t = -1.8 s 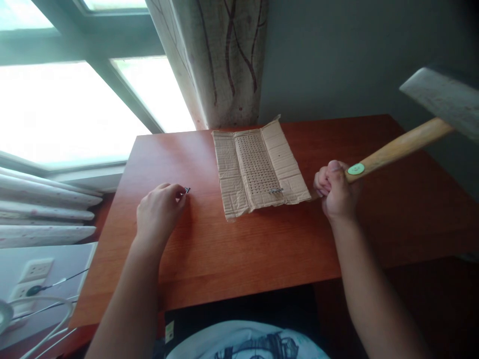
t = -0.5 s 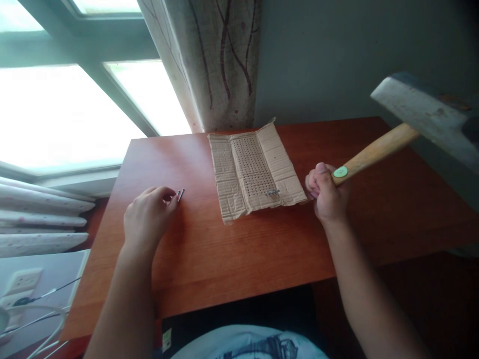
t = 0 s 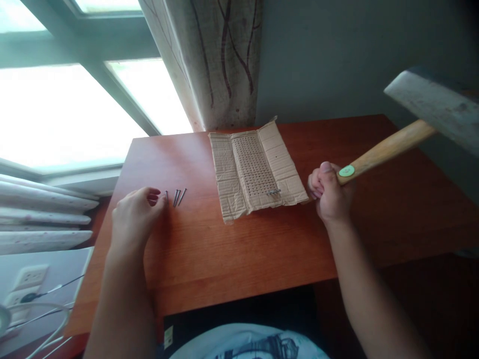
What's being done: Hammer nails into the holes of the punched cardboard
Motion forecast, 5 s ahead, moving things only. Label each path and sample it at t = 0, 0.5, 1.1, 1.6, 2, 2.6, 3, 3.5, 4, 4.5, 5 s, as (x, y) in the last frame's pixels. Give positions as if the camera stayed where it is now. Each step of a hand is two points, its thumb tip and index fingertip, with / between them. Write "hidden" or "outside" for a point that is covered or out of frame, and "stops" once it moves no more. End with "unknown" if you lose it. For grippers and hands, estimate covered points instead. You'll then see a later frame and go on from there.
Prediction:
hammer with wooden handle: (403, 139) (397, 141) (396, 142) (410, 145) (410, 144) (401, 147) (403, 146) (404, 146) (376, 139) (324, 181) (317, 189)
steel nail: (166, 195) (176, 194) (179, 194) (174, 192) (236, 189) (262, 188) stops
left hand: (168, 195)/(161, 195) (178, 193)/(177, 194) (179, 194)/(179, 194) (177, 191)/(176, 188) (238, 195)/(235, 191) (258, 190)/(260, 191) (258, 191)/(261, 191) (259, 191)/(262, 191) (258, 193)/(264, 195) stops
right hand: (324, 163)/(325, 190) (321, 164)/(323, 191) (318, 166)/(318, 195) (326, 166)/(326, 194) (325, 166)/(324, 194) (321, 168)/(322, 194) (323, 167)/(323, 194) (323, 168)/(323, 194) (320, 170)/(327, 196) (344, 216)/(368, 231) (340, 224)/(360, 240)

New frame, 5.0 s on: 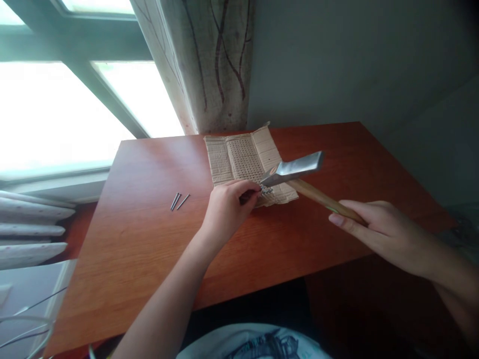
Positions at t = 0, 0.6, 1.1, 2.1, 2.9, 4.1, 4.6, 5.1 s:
hammer with wooden handle: (307, 188) (298, 191) (299, 191) (296, 191) hidden (384, 159) (378, 156) (378, 157)
steel nail: (183, 201) (183, 201) (183, 201) (183, 201) (183, 201) (189, 201) (213, 184) (254, 188)
left hand: (254, 195)/(260, 194) (254, 194)/(259, 195) (254, 195)/(259, 195) (253, 198)/(254, 194) (250, 194)/(253, 191) (185, 203)/(184, 209) (217, 192)/(213, 188) (251, 191)/(251, 190)
right hand: (327, 218)/(344, 232) (322, 222)/(341, 235) (319, 222)/(339, 236) (314, 220)/(333, 236) unknown

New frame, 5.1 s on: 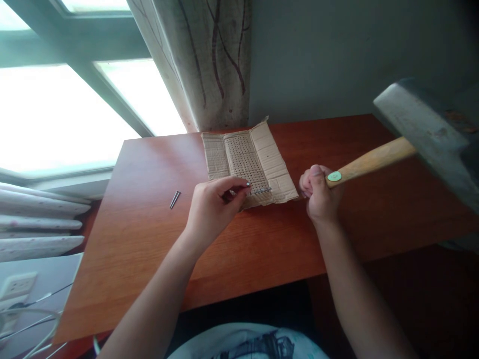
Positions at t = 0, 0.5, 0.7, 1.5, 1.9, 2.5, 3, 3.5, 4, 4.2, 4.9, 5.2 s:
hammer with wooden handle: (388, 153) (389, 153) (388, 153) (391, 153) (390, 152) (362, 147) (304, 187) (301, 185) (309, 184) (288, 192) (297, 188) (288, 193)
left hand: (247, 190)/(247, 189) (245, 190)/(246, 189) (246, 190)/(247, 189) (245, 190)/(247, 189) (246, 191)/(249, 191) (247, 193)/(250, 193) (247, 194)/(253, 193) (247, 194)/(252, 194) (247, 193)/(252, 194) (247, 194)/(252, 195) (248, 196)/(251, 194) (247, 198)/(247, 177)
right hand: (313, 166)/(314, 192) (314, 166)/(315, 192) (314, 166)/(314, 192) (315, 166)/(315, 192) (314, 165)/(315, 191) (314, 177)/(325, 200) (323, 216)/(343, 230) (322, 216)/(345, 231) (324, 216)/(347, 233) (314, 218)/(335, 234) (317, 218)/(335, 233) (309, 219)/(326, 234)

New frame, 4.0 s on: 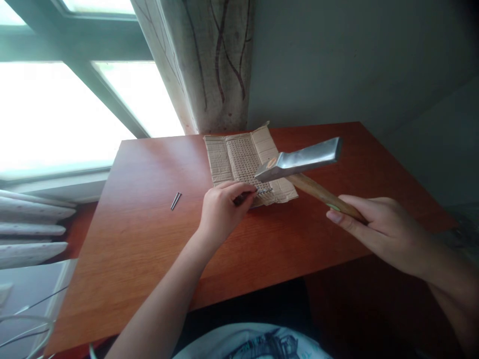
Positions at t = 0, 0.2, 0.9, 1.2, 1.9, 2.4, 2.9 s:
hammer with wooden handle: (309, 184) (289, 192) (298, 188) (289, 193) (285, 196) (406, 155) (384, 147)
left hand: (251, 194)/(255, 194) (250, 194)/(254, 196) (251, 197)/(254, 195) (249, 199)/(250, 178) (248, 197)/(251, 186) (250, 197)/(252, 187) (218, 176)/(217, 167)
right hand: (324, 213)/(345, 229) (315, 216)/(333, 231) (317, 215)/(333, 230) (310, 217)/(324, 231) (307, 219)/(322, 233) (338, 181)/(346, 204) (327, 160)/(326, 186)

